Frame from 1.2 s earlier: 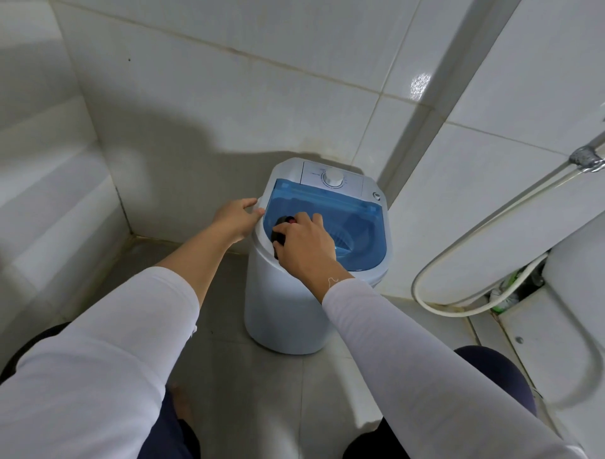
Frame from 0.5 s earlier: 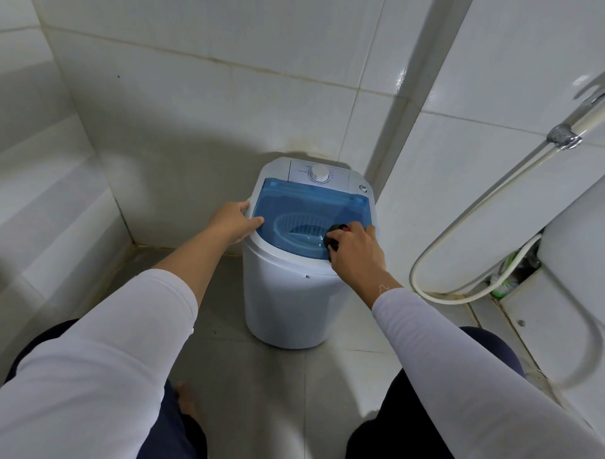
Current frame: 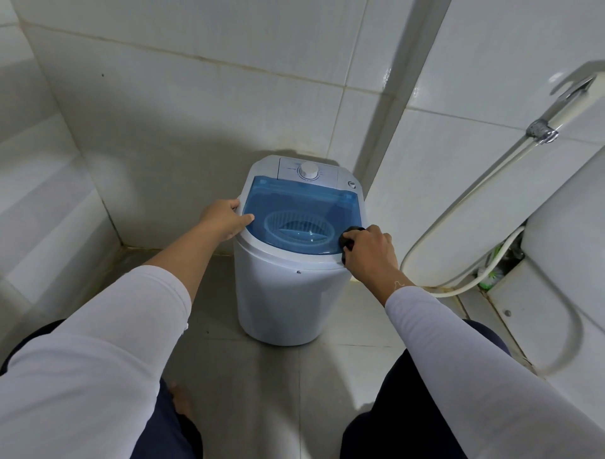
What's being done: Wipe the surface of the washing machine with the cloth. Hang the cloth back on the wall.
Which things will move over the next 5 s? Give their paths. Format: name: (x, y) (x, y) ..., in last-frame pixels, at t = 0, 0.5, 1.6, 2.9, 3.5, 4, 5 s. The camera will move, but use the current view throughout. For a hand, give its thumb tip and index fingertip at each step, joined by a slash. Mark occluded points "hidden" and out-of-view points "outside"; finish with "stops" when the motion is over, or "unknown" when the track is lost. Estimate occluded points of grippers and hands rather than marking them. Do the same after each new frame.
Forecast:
gray and red cloth: (349, 242) (358, 257) (300, 222) (305, 223) (320, 233) (337, 233) (308, 217)
left hand: (254, 214)/(238, 200) (252, 213)/(241, 207) (270, 237)/(245, 209) (275, 240)/(242, 212) (276, 238)/(246, 215) (277, 241)/(245, 216) (293, 207)/(289, 206)
right hand: (347, 246)/(346, 234) (350, 250)/(347, 232) (298, 226)/(282, 219) (298, 223)/(284, 213) (308, 225)/(294, 221) (325, 227)/(316, 222) (321, 194)/(325, 185)

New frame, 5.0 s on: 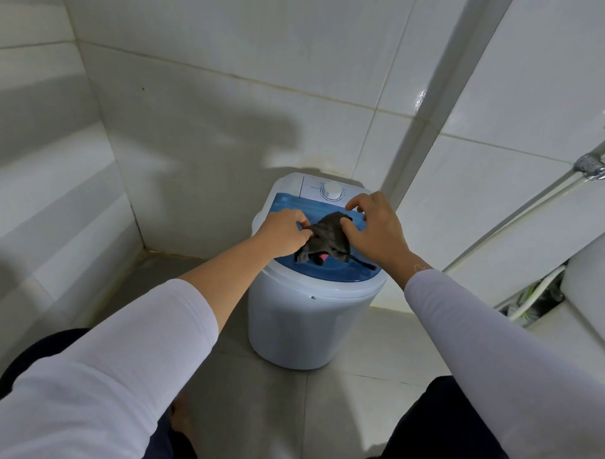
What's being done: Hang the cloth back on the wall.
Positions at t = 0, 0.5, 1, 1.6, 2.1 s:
gray and red cloth: (327, 240) (326, 229) (283, 142) (198, 45) outside
left hand: (312, 230)/(309, 227) (318, 170)/(325, 166) (266, 101)/(269, 94) outside/(155, 6) outside
right hand: (343, 219)/(347, 209) (333, 206)/(335, 190) (303, 102)/(306, 102) outside outside

